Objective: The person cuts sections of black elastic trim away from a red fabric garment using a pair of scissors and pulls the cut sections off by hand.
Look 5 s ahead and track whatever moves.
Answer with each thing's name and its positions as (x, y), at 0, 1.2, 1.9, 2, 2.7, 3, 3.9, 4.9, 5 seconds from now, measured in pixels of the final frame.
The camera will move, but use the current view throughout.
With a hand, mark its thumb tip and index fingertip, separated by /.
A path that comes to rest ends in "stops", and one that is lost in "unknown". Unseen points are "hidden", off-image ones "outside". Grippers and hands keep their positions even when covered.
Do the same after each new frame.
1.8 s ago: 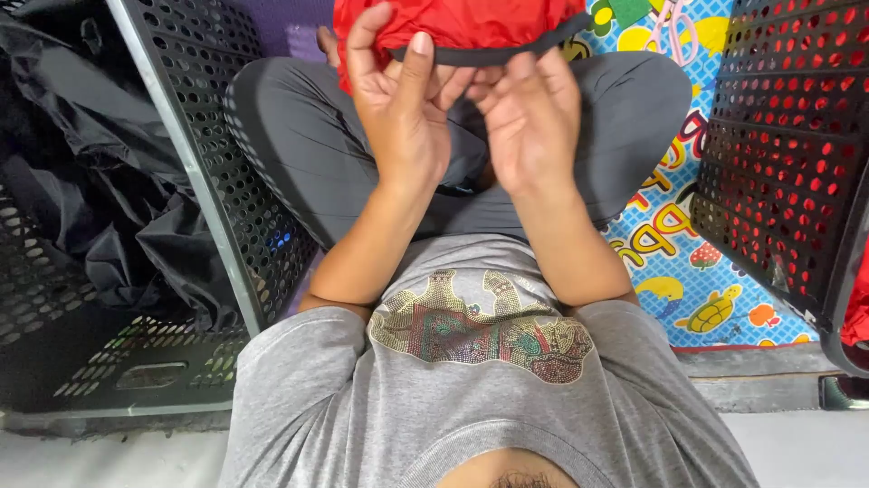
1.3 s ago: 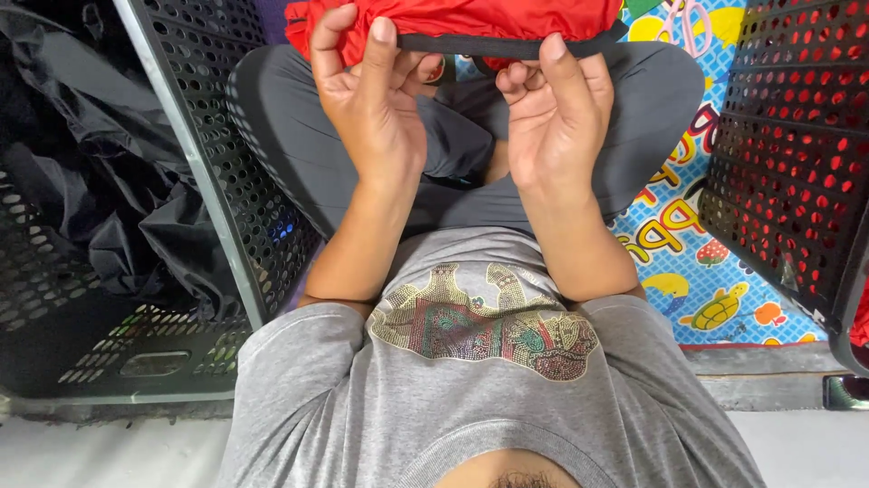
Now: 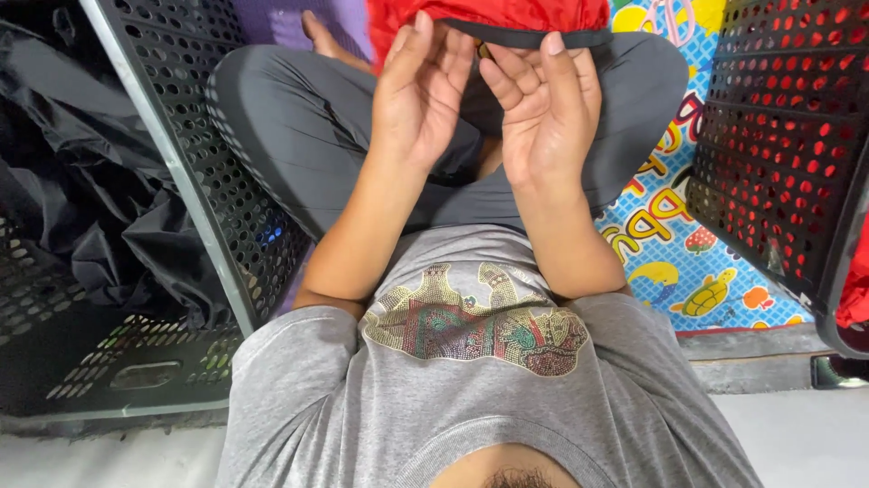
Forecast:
red fabric garment with black elastic trim: (489, 19) (486, 27) (497, 15) (485, 11) (528, 14) (517, 17) (520, 45) (580, 25) (576, 23)
left hand: (416, 27)/(426, 28) (398, 28)/outside (363, 29)/outside (373, 31)/outside (391, 19)/outside (366, 8)/outside (335, 4)/outside unknown
right hand: (559, 47)/(545, 31) (529, 50)/(518, 29) (591, 31)/(567, 25) (604, 36)/(573, 21) (608, 42)/(577, 29) (626, 45)/(593, 24) (579, 71)/(565, 45) (621, 58)/(627, 20) (605, 56)/(623, 23)

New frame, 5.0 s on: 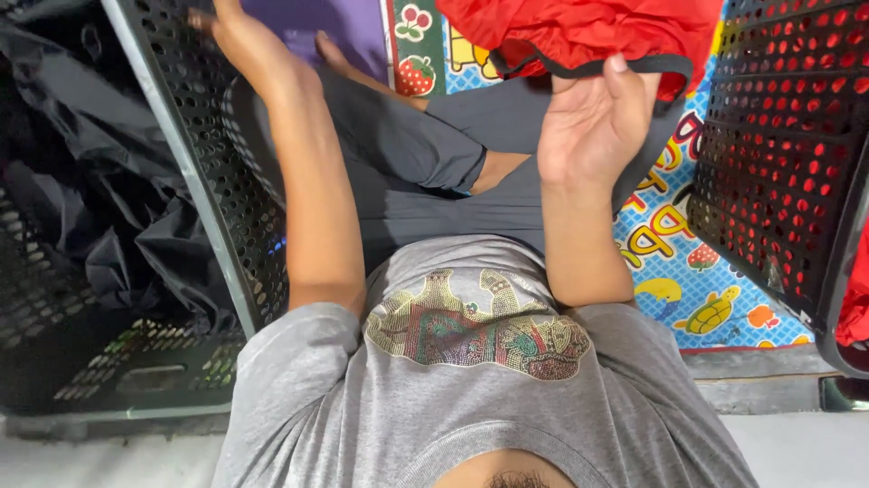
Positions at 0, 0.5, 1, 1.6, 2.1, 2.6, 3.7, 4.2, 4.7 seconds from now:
red fabric garment with black elastic trim: (584, 33) (451, 10) (459, 23) (478, 19) (458, 15) (459, 18) hidden hidden hidden
left hand: outside (410, 23)/outside (380, 32)/(400, 6) (417, 72)/(457, 30) (316, 24)/(350, 29) (340, 25)/(374, 12) (386, 53)/(392, 59) unknown
right hand: (612, 64)/(630, 33) (587, 16)/outside (581, 30)/outside (602, 35)/outside (610, 41)/(601, 10) (600, 30)/(566, 17) (628, 330)/(617, 313) (647, 441)/(644, 415) (627, 153)/(636, 150)

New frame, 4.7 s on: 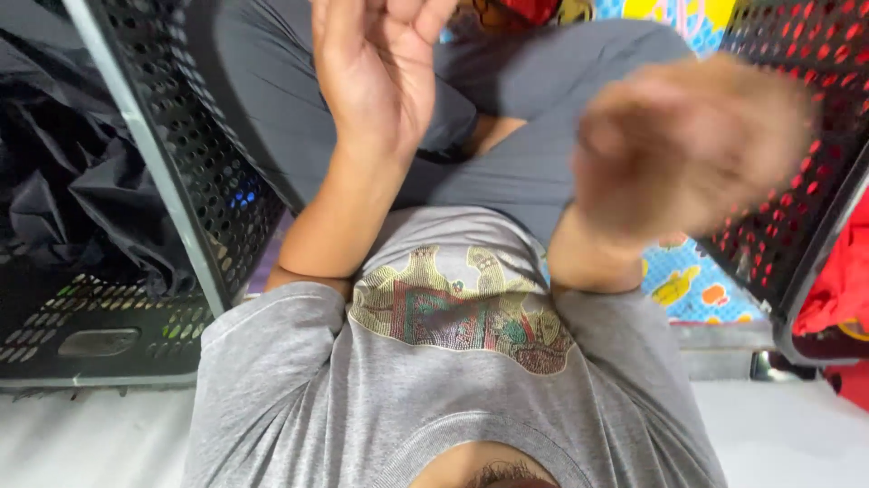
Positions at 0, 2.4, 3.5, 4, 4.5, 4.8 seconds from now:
right hand: (640, 111)/(652, 107) outside outside unknown

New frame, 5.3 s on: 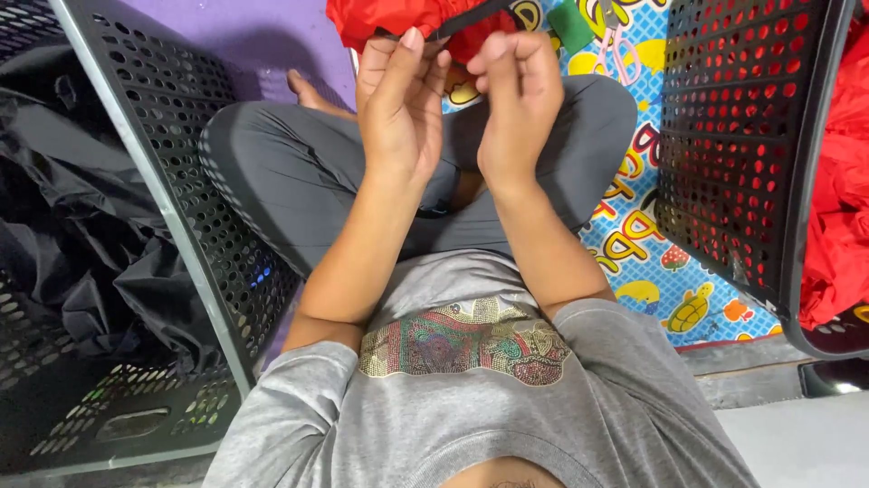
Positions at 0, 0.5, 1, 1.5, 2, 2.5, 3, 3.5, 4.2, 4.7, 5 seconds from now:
red fabric garment with black elastic trim: (414, 20) (421, 30) (404, 28) (425, 28) (416, 23) (442, 47) (439, 50) (432, 48) (414, 51) (398, 56) (395, 57)
scissors with pink handles: (611, 31) (611, 31) (611, 31) (611, 31) (611, 31) (611, 31) (611, 31) (603, 18) (463, 147) (391, 158) (382, 156)
left hand: (408, 44)/(411, 41) (391, 55)/(395, 52) (394, 61)/(394, 61) (427, 64)/(414, 30) (444, 49)/(442, 35) (398, 44)/(398, 35) (375, 39)/(373, 39) (371, 60)/(366, 58) (364, 102)/(357, 94) (361, 138)/(355, 131) (355, 144)/(348, 135)
right hand: (489, 50)/(489, 50) (507, 29)/(500, 34) (455, 42)/(460, 42) (459, 46)/(461, 41) (467, 43)/(468, 40) (637, 54)/(636, 47) (618, 86)/(627, 70) (622, 70)/(639, 58) (567, 181)/(529, 167) (530, 188)/(496, 171) (522, 180)/(498, 166)

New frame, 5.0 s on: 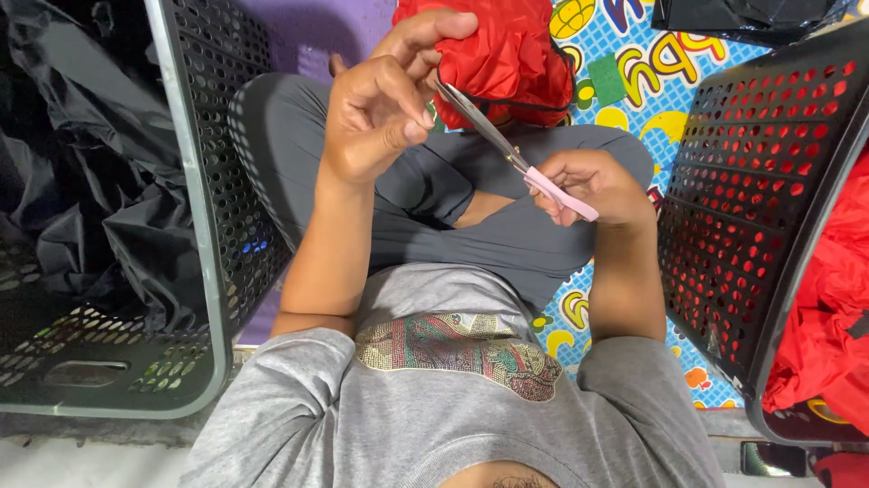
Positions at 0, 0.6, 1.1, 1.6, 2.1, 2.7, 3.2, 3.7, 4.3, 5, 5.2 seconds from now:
red fabric garment with black elastic trim: (496, 60) (490, 60) (487, 60) (480, 61) (482, 61) (485, 57) (479, 67) (509, 73) (515, 79) (513, 111) (519, 107)
scissors with pink handles: (517, 160) (511, 160) (504, 160) (487, 156) (645, 67) (627, 106) hidden hidden hidden hidden hidden
left hand: (430, 133)/(426, 123) (425, 133)/(423, 125) (428, 134)/(424, 128) (424, 128)/(423, 124) (410, 93)/(408, 86) (418, 94)/(417, 88) (402, 64)/(400, 66) (491, 67)/(481, 24) (475, 66)/(489, 50) (474, 35)/(482, 49) (478, 28)/(488, 37)
right hand: (558, 204)/(536, 185) (557, 200)/(544, 181) (553, 204)/(540, 180) (547, 197)/(539, 176) (639, 131)/(657, 109) (644, 127)/(651, 126) (536, 46)/(543, 28) (550, 75)/(558, 57) (576, 82)/(594, 64) (624, 83)/(613, 89) (644, 85)/(633, 89)

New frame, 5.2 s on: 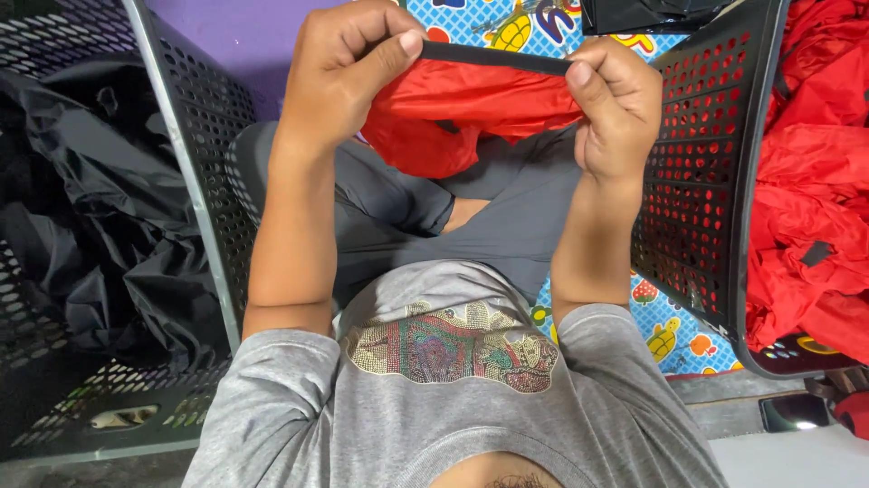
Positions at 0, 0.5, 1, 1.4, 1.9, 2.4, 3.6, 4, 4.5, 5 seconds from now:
red fabric garment with black elastic trim: (464, 106) (473, 98) (498, 116) (495, 97) (496, 92) (489, 87) (493, 121) (488, 119) (486, 124) (484, 115)
left hand: (411, 42)/(422, 49) (403, 27)/(406, 39) (498, 87)/(504, 72) (501, 78)/(521, 73) (500, 81)/(516, 62) (502, 93)/(516, 68) (493, 95)/(509, 92) (487, 91)/(494, 80) (486, 94)/(498, 87) (472, 64)/(497, 50)
right hand: (574, 68)/(567, 74) (596, 71)/(586, 80) (534, 88)/(534, 95) (540, 71)/(553, 57) (547, 65)/(547, 59) (549, 62)/(559, 43) (535, 66)/(539, 69) (549, 66)/(548, 59) (526, 67)/(529, 66) (624, 101)/(624, 97)

